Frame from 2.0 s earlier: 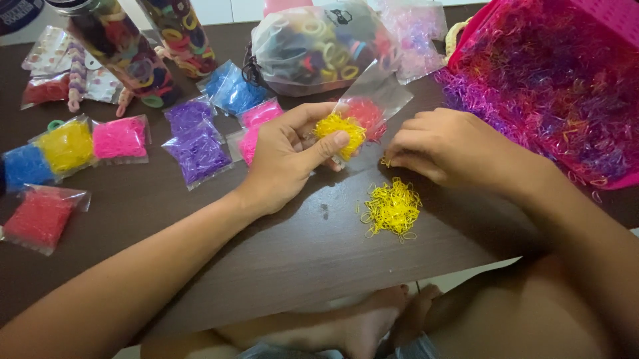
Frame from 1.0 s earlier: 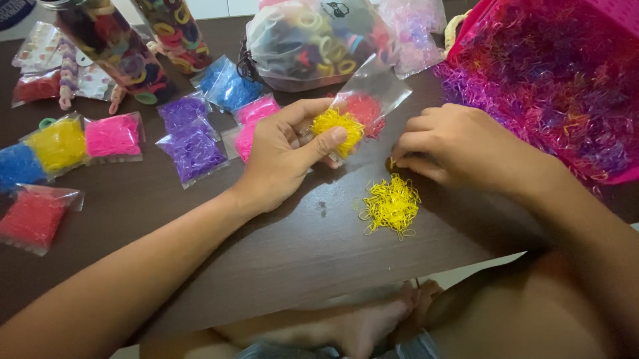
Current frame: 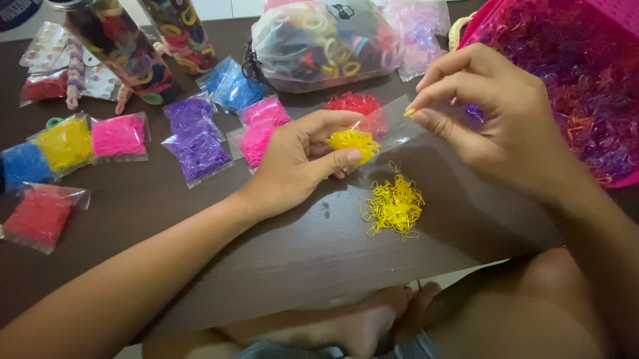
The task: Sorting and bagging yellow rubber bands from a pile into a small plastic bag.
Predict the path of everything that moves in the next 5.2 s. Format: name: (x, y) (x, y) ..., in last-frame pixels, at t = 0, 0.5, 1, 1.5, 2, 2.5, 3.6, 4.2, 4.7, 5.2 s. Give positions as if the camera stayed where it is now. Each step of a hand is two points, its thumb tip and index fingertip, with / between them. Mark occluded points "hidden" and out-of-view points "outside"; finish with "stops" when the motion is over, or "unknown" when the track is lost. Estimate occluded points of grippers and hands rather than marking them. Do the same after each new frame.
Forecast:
small clear plastic bag of yellow rubber bands: (370, 139) (378, 145) (377, 150) (378, 153) (379, 152) (375, 157) (380, 158) (371, 157) (372, 155) (358, 118)
left hand: (355, 161)/(361, 120) (359, 168)/(366, 128) (359, 170)/(368, 130) (360, 174)/(368, 140) (358, 171)/(368, 141) (359, 176)/(370, 147) (360, 177)/(370, 149) (361, 178)/(371, 146) (360, 184)/(371, 145) (346, 151)/(348, 105)
right hand: (417, 118)/(416, 109) (437, 127)/(408, 130) (412, 179)/(375, 145) (405, 186)/(370, 154) (411, 173)/(380, 147) (408, 188)/(364, 162) (411, 180)/(373, 154) (395, 173)/(386, 172) (398, 167)/(387, 165) (438, 135)/(417, 128)

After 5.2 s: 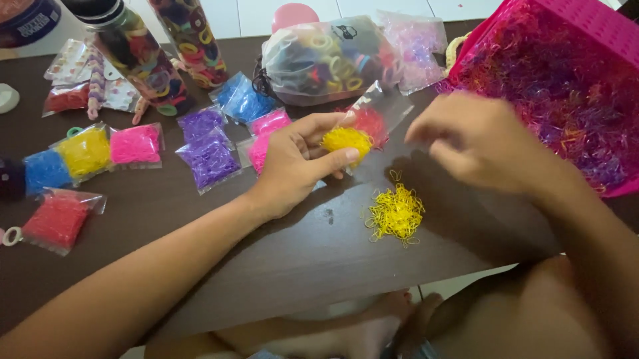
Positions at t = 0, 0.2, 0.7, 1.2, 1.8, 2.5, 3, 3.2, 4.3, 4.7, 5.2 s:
small clear plastic bag of yellow rubber bands: (362, 129) (364, 132) (366, 133) (377, 147) (377, 156) (377, 162) (374, 160) (382, 164) (380, 167) (365, 133) (369, 137)
pinch of yellow rubber bands: (394, 177) (395, 178) (396, 180) (442, 107) (407, 145) hidden hidden hidden hidden hidden hidden
left hand: (351, 159)/(352, 116) (353, 162)/(355, 120) (360, 162)/(356, 124) (357, 175)/(365, 132) (361, 183)/(371, 143) (364, 190)/(377, 151) (363, 187)/(371, 149) (362, 188)/(373, 151) (364, 193)/(376, 153) (350, 160)/(352, 117) (354, 167)/(360, 125)
right hand: (438, 145)/(418, 139) (418, 172)/(381, 174) (399, 176)/(405, 175) (447, 110)/(446, 111) (414, 153)/(416, 143) (402, 198)/(378, 169) (404, 199)/(384, 180) (404, 194)/(381, 168) (412, 193)/(372, 161) (436, 198)/(393, 180) (423, 190)/(414, 184)

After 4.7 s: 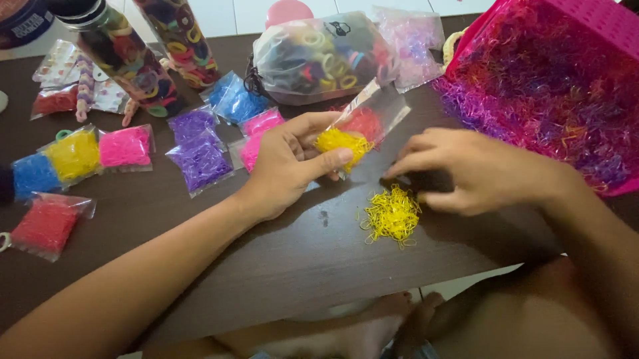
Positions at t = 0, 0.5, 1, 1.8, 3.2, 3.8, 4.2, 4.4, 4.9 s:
small clear plastic bag of yellow rubber bands: (359, 133) (363, 137) (366, 139) (368, 146) (373, 146) stops
left hand: (344, 160)/(346, 116) (348, 166)/(354, 124) (350, 170)/(351, 125) (352, 172)/(353, 130) (356, 174)/(360, 131) (357, 175)/(363, 136) stops
right hand: (433, 197)/(389, 179) (420, 189)/(410, 182) (426, 188)/(410, 181) (416, 185)/(411, 179) (417, 185)/(407, 179) (422, 189)/(409, 183) (421, 192)/(405, 179) stops

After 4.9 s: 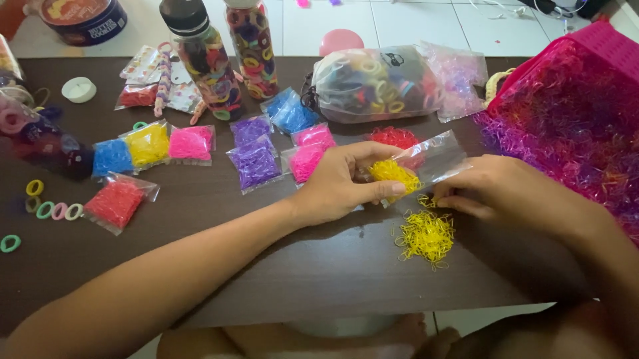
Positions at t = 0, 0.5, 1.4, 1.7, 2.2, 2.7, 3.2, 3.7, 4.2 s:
small clear plastic bag of yellow rubber bands: (414, 169) (413, 169) (414, 170) (418, 169) (418, 170) (409, 153) (417, 177) stops
pinch of yellow rubber bands: (430, 201) (432, 201) (433, 200) (434, 198) (436, 197) (452, 162) (449, 168) hidden hidden
left hand: (398, 191)/(407, 157) (397, 192)/(408, 156) (400, 194)/(410, 157) (401, 192)/(411, 157) (401, 193)/(410, 158) (395, 181)/(398, 142) (400, 199)/(413, 165) (402, 202)/(414, 166) (404, 205)/(415, 169)
right hand: (452, 212)/(436, 199) (449, 212)/(437, 200) (449, 210)/(441, 199) (452, 204)/(441, 195) (451, 207)/(447, 198) (465, 171)/(462, 156) (462, 177)/(458, 169) (450, 207)/(432, 195) (431, 219)/(417, 199)

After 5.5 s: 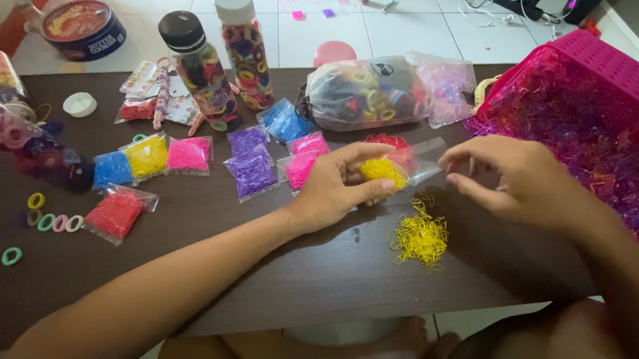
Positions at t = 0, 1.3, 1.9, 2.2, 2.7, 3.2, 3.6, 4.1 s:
small clear plastic bag of yellow rubber bands: (399, 169) (396, 153) (397, 152) (394, 148) (401, 163) (400, 171) (398, 167) (389, 145)
pinch of yellow rubber bands: hidden (422, 198) (420, 200) (418, 200) (469, 136) hidden hidden hidden
left hand: (388, 190)/(393, 150) (384, 179)/(389, 142) (385, 180)/(388, 142) (383, 181)/(385, 142) (387, 194)/(394, 152) (386, 201)/(395, 159) (385, 196)/(393, 150) (382, 177)/(378, 132)
right hand: (458, 182)/(447, 163) (466, 192)/(445, 173) (447, 206)/(421, 194) (434, 202)/(429, 196) (474, 138)/(479, 135) (459, 176)/(440, 162) (458, 170)/(432, 157) (436, 191)/(400, 183)

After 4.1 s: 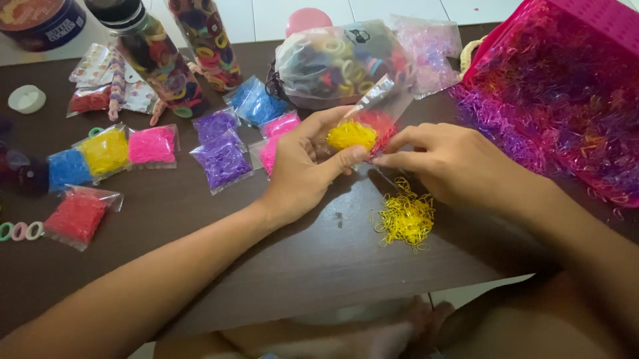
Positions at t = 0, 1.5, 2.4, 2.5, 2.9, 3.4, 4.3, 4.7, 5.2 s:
small clear plastic bag of yellow rubber bands: (366, 121) (371, 131) (379, 156) (379, 156) (381, 162) (374, 134) (368, 131) (376, 139) (382, 155)
pinch of yellow rubber bands: hidden hidden hidden hidden hidden hidden (403, 174) (439, 121) hidden
left hand: (361, 157)/(354, 107) (362, 166)/(360, 115) (370, 185)/(381, 136) (368, 186)/(380, 138) (371, 190)/(382, 144) (364, 167)/(365, 118) (365, 165)/(362, 116) (368, 172)/(369, 123) (371, 187)/(382, 137)
right hand: (421, 168)/(382, 161) (428, 159)/(420, 149) (418, 184)/(377, 150) (414, 186)/(376, 153) (411, 174)/(383, 154) (475, 105)/(455, 86) (425, 179)/(412, 169) (449, 124)/(447, 115) (448, 165)/(414, 151)

